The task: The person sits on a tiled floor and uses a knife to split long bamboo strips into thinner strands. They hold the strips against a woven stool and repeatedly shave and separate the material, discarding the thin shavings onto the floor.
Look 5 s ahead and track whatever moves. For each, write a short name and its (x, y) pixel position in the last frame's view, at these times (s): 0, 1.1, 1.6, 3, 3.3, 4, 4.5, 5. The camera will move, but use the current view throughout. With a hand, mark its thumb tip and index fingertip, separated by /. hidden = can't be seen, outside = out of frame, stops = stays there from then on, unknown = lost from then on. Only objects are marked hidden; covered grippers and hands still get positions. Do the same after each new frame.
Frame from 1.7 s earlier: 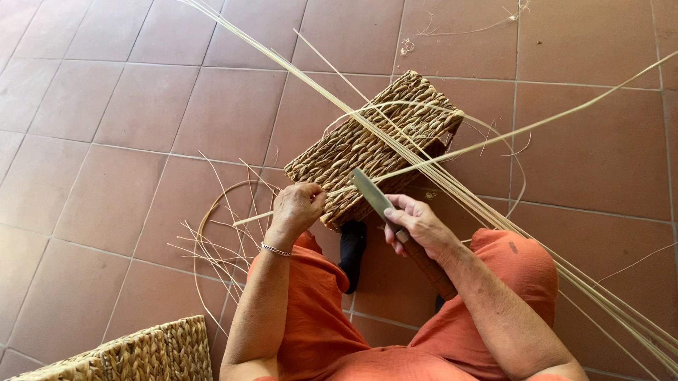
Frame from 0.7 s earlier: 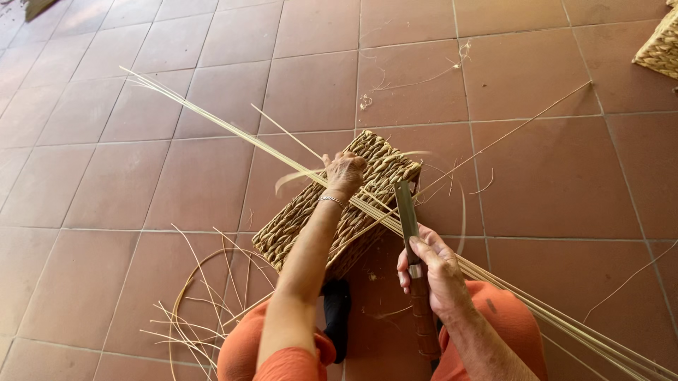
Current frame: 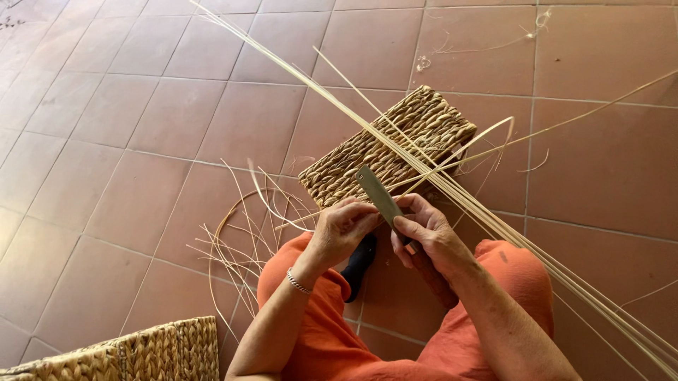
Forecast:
wooden-handled knife: (406, 235) (398, 223) (422, 210) (388, 236) (389, 234) (418, 212) (399, 226) (395, 229)
thin flexible bamboo strip: (408, 190) (358, 222) (354, 224) (408, 195) (398, 202) (359, 222) (354, 223) (361, 233)
left hand: (376, 219)/(380, 208) (336, 241)/(336, 239) (292, 268)/(293, 264) (369, 223)/(369, 211) (362, 233)/(359, 231) (300, 257)/(300, 256) (330, 250)/(325, 224) (356, 238)/(357, 237)
right hand: (397, 217)/(390, 209) (394, 206)/(390, 207) (417, 189)/(415, 191) (378, 218)/(376, 219) (381, 215)/(381, 216) (413, 191)/(412, 191) (389, 205)/(391, 206) (387, 210)/(385, 210)

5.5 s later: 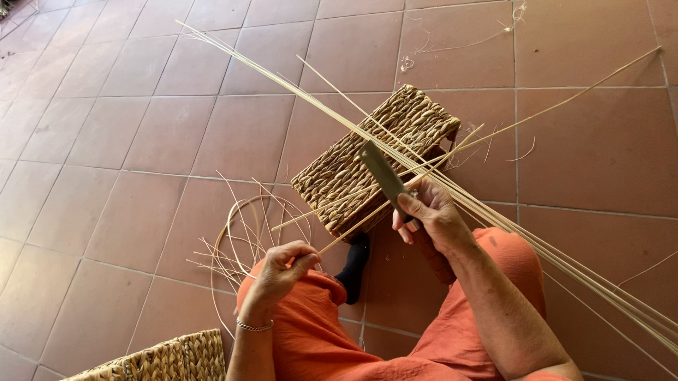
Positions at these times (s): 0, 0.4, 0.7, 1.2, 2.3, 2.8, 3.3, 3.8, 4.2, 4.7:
wooden-handled knife: (408, 213) (428, 199) (460, 187) (394, 234) (411, 220) (432, 207) (439, 202) (422, 213) (414, 237) (430, 210)
thin flexible bamboo strip: (323, 251) (289, 263) (251, 271) (332, 223) (359, 230) (322, 244) (280, 261) (295, 219) (303, 178) (247, 184)
left hand: (316, 259)/(319, 260) (285, 268)/(289, 269) (276, 264)/(280, 262) (343, 218)/(342, 216) (351, 237)/(355, 234) (312, 251)/(317, 245) (280, 263)/(285, 258) (290, 219)/(293, 219) (316, 178)/(319, 172) (285, 153)/(275, 128)
right hand: (403, 193)/(401, 193) (424, 181)/(422, 184) (463, 160)/(460, 165) (384, 221)/(371, 201) (404, 199)/(401, 206) (428, 186)/(422, 194) (435, 182)/(423, 187) (418, 199)/(403, 174) (399, 225)/(382, 218) (421, 192)/(405, 176)

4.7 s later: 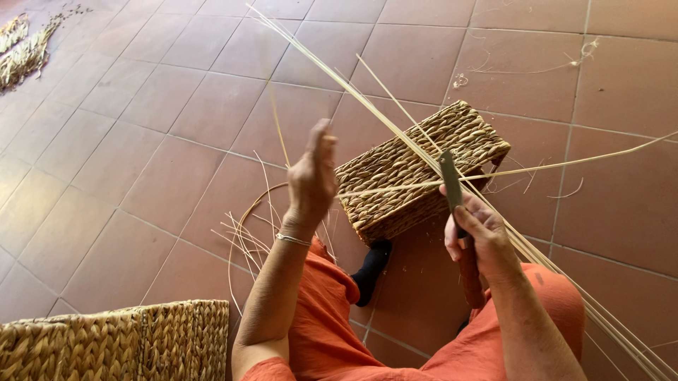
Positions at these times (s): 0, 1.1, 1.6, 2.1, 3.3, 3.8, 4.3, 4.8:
wooden-handled knife: (461, 229) (426, 230) (390, 268) (391, 259) (386, 247) (390, 238) (327, 279) (377, 276)
thin flexible bamboo strip: (288, 167) (432, 112) (429, 136) (408, 172) (394, 198) (397, 198) (401, 156) (439, 174)
left hand: (329, 144)/(325, 118) (389, 237)/(396, 236) (361, 261)/(367, 250) (329, 303)/(336, 297) (268, 377)/(276, 378) (248, 353)/(258, 345) (308, 290)/(308, 283) (347, 271)/(355, 272)
right hand: (456, 208)/(442, 189) (422, 208)/(410, 193) (378, 251)/(372, 248) (381, 241)/(379, 244) (376, 233)/(379, 235) (382, 225)/(385, 226) (321, 281)/(324, 273) (362, 260)/(364, 259)

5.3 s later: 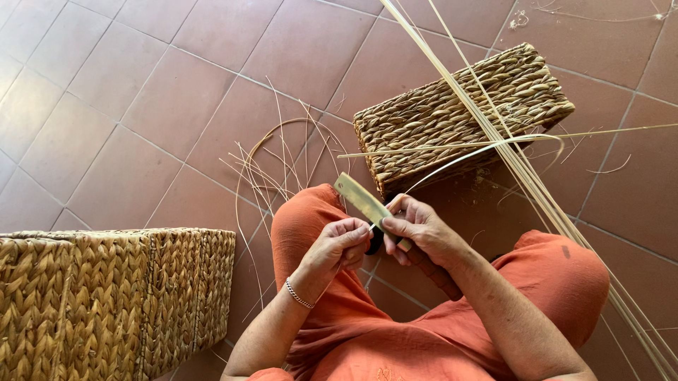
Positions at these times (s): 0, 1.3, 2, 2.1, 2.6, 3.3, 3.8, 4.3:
wooden-handled knife: (398, 237) (431, 207) (424, 217) (437, 212) (449, 208) (463, 200) (456, 202) (425, 223)
thin flexible bamboo strip: (498, 143) (516, 138) (543, 133) (529, 129) (485, 160) (467, 172) (450, 185) (405, 207)
left hand: (362, 227)/(366, 237) (314, 266)/(322, 255) (367, 236)/(368, 246) (359, 243)/(362, 252) (327, 271)/(327, 282) (316, 280)/(313, 289) (325, 285)/(339, 264) (391, 221)/(397, 224)
right hand: (388, 216)/(387, 217) (426, 186)/(424, 190) (420, 196)/(417, 199) (432, 189)/(432, 193) (446, 186)/(448, 190) (459, 180)/(459, 182) (452, 184)/(450, 187) (418, 205)/(418, 202)

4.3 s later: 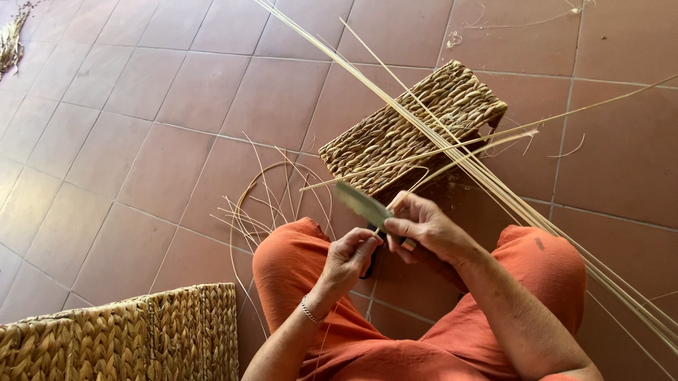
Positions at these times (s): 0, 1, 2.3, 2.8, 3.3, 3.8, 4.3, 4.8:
wooden-handled knife: (400, 236) (456, 191) (409, 233) (408, 219) (477, 189) (429, 219) (407, 244) (394, 266)
thin flexible bamboo strip: (381, 225) (342, 270) (353, 235) (368, 231) (367, 231) (366, 247) (359, 257) (370, 254)
left hand: (373, 241)/(380, 242) (335, 279)/(343, 283) (348, 240)/(359, 241) (365, 240)/(373, 240) (364, 243)/(372, 239) (359, 252)/(373, 252) (355, 271)/(366, 265) (364, 274)/(372, 266)
right hand: (390, 221)/(391, 218) (456, 172)/(457, 174) (398, 212)/(382, 184) (390, 216)/(387, 179) (484, 158)/(458, 148) (413, 201)/(397, 185) (396, 227)/(376, 215) (379, 253)/(376, 250)

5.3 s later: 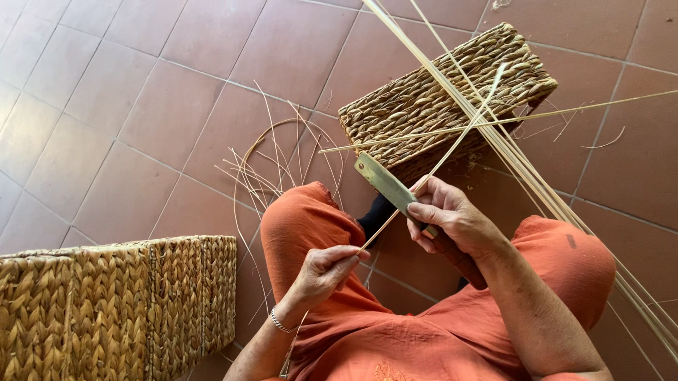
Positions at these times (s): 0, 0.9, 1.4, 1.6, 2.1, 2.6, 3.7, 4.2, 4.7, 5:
wooden-handled knife: (422, 221) (435, 206) (404, 237) (415, 226) (423, 217) (465, 185) (468, 189) (404, 245) (407, 239) (427, 220)
thin flexible bamboo strip: (371, 240) (361, 242) (375, 232) (371, 239) (354, 254) (334, 269) (371, 235) (392, 212) (385, 225) (381, 232)
left hand: (356, 261)/(367, 254) (322, 282)/(331, 274) (374, 243)/(380, 237) (368, 247)/(373, 243) (349, 264)/(355, 261) (327, 277)/(333, 273) (357, 247)/(369, 249) (374, 241)/(382, 235) (366, 251)/(375, 242) (357, 263)/(366, 252)
right hand: (411, 206)/(411, 203) (430, 186)/(432, 183) (390, 221)/(390, 218) (405, 209)/(405, 205) (415, 198)/(417, 195) (466, 163)/(467, 163) (465, 165)/(454, 154) (390, 230)/(380, 222) (396, 223)/(391, 225) (417, 201)/(414, 205)

